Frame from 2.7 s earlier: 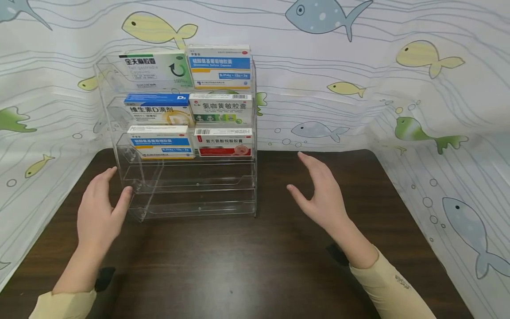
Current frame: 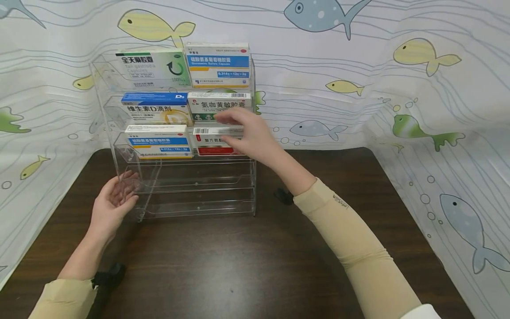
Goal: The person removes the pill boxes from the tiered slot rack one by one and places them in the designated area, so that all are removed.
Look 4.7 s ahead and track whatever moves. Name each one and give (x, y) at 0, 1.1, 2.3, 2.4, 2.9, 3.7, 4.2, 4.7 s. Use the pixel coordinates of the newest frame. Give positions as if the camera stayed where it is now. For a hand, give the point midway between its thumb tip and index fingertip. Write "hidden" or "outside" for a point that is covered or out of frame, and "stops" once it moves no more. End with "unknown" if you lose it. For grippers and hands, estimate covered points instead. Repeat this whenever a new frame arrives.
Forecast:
red and white pill box: (222, 143) (223, 143) (220, 137) (219, 133) (217, 117) (258, 118) (288, 125) (299, 139)
right hand: (213, 128) (204, 132) (202, 126) (201, 121) (202, 103) (247, 102) (280, 106) (293, 123)

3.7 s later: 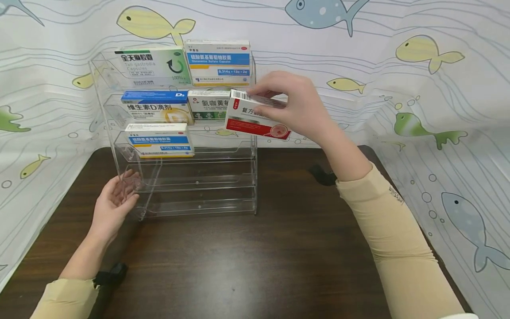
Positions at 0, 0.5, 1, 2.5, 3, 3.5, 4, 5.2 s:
red and white pill box: (259, 117) (289, 123) (300, 138) (286, 165) (285, 167) (284, 169) (284, 168) (280, 165)
right hand: (247, 101) (281, 104) (294, 121) (277, 154) (276, 157) (278, 159) (284, 161) (279, 163)

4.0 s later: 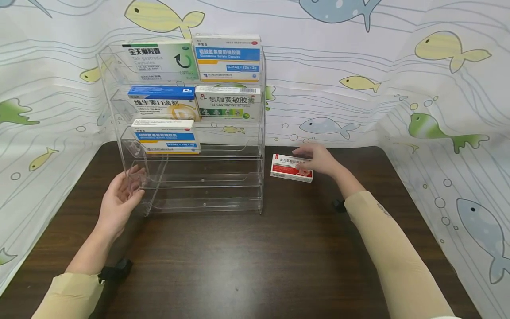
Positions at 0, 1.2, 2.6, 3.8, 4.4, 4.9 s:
right hand: (291, 160) (286, 162) (274, 121) (213, 129) (197, 133) (192, 131)

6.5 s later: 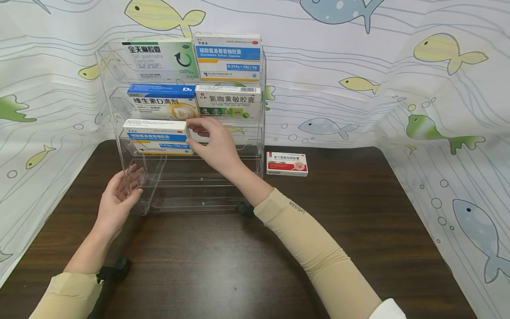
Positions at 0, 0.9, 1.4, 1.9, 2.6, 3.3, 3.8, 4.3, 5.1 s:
blue, white and yellow pill box: (157, 137) (156, 139) (156, 138) (159, 135) (166, 130) (214, 133) (257, 135) (296, 143) (321, 161)
right hand: (180, 131) (177, 133) (177, 132) (180, 129) (191, 124) (244, 124) (288, 126) (325, 131) (344, 150)

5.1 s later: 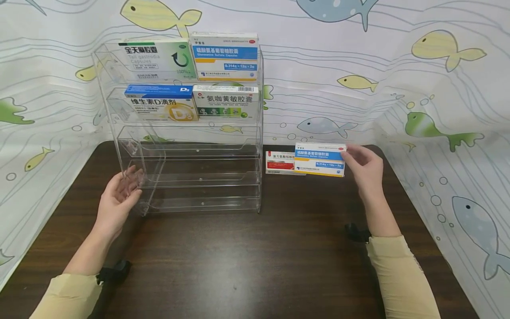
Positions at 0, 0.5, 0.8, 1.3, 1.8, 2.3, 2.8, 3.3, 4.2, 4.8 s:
blue, white and yellow pill box: (320, 159) (325, 165) (328, 165) (330, 166) (328, 165) stops
right hand: (342, 148) (347, 153) (351, 155) (351, 156) (347, 156) (344, 159) (343, 161) (339, 166) stops

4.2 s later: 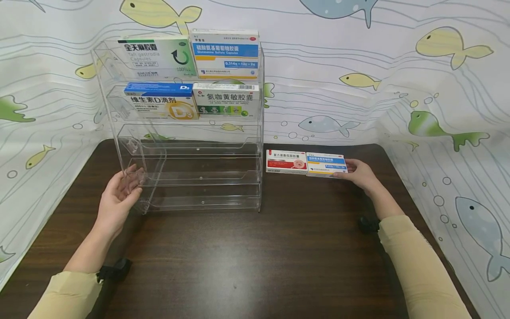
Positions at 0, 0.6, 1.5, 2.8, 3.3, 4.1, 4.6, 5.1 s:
right hand: (338, 167) (337, 166) (340, 151) (280, 145) (258, 141) (243, 122) (236, 104) (236, 92)

